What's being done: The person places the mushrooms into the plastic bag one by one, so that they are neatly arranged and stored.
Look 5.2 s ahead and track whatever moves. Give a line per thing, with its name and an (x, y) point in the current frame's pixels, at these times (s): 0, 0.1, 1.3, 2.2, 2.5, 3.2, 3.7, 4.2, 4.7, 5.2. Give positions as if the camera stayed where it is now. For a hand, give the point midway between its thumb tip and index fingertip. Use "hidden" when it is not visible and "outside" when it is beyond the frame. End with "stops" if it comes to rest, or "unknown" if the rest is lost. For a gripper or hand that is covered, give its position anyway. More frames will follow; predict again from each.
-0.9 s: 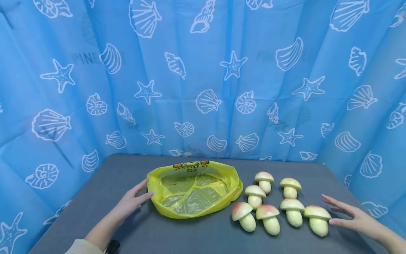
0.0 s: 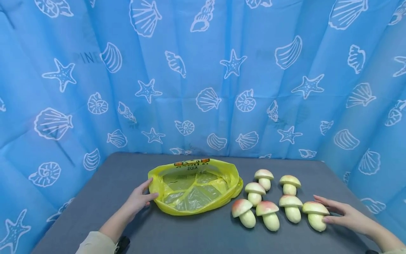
toy mushroom: (316, 215) (315, 215) (320, 205) (310, 193) (306, 189) (295, 181) (289, 178) (283, 174) (275, 172) (263, 169)
right hand: (320, 205) (319, 206) (323, 195) (316, 183) (310, 179) (302, 172) (296, 169) (290, 167) (283, 165) (271, 161)

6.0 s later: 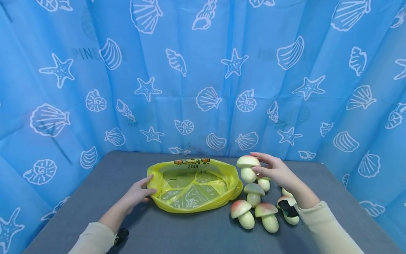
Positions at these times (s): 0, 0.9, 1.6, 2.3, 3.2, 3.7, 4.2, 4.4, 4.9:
toy mushroom: (248, 168) (233, 164) (218, 163) (204, 162) (181, 172) (174, 176) (171, 173) stops
right hand: (256, 160) (240, 157) (225, 155) (210, 155) (186, 165) (178, 170) stops

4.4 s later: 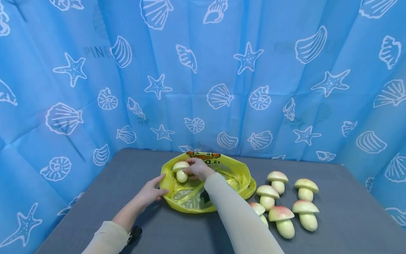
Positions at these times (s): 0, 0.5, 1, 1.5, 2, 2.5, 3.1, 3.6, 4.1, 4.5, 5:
right hand: (187, 166) (187, 167) (189, 169) (189, 169) (193, 168) (196, 167) (203, 163) (208, 160) (213, 157) (217, 156) (224, 152)

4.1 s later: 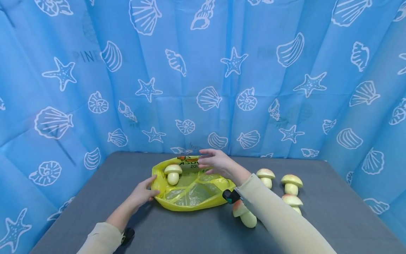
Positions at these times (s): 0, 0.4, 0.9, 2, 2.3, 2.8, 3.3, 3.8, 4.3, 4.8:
right hand: (203, 156) (207, 155) (214, 151) (231, 147) (237, 147) (247, 149) (264, 153) (281, 158) (289, 158) (295, 164)

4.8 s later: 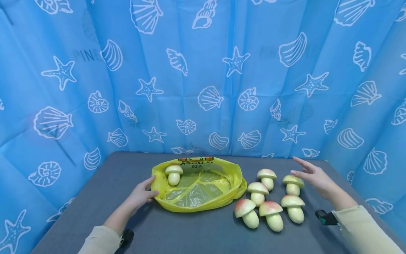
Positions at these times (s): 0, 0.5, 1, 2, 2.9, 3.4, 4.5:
toy mushroom: (293, 185) (293, 185) (293, 185) (294, 184) (302, 178) (298, 174) (280, 170)
right hand: (297, 164) (298, 173) (298, 176) (295, 177) (306, 170) (302, 167) (284, 164)

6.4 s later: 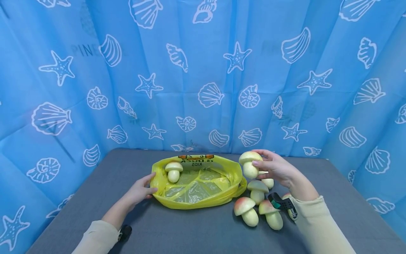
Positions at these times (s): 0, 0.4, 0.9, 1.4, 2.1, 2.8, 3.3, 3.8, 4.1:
toy mushroom: (251, 164) (242, 162) (230, 164) (221, 167) (215, 169) (204, 175) (197, 179) (189, 183) (183, 188)
right hand: (255, 156) (247, 155) (235, 157) (226, 160) (220, 163) (209, 169) (201, 173) (194, 177) (188, 182)

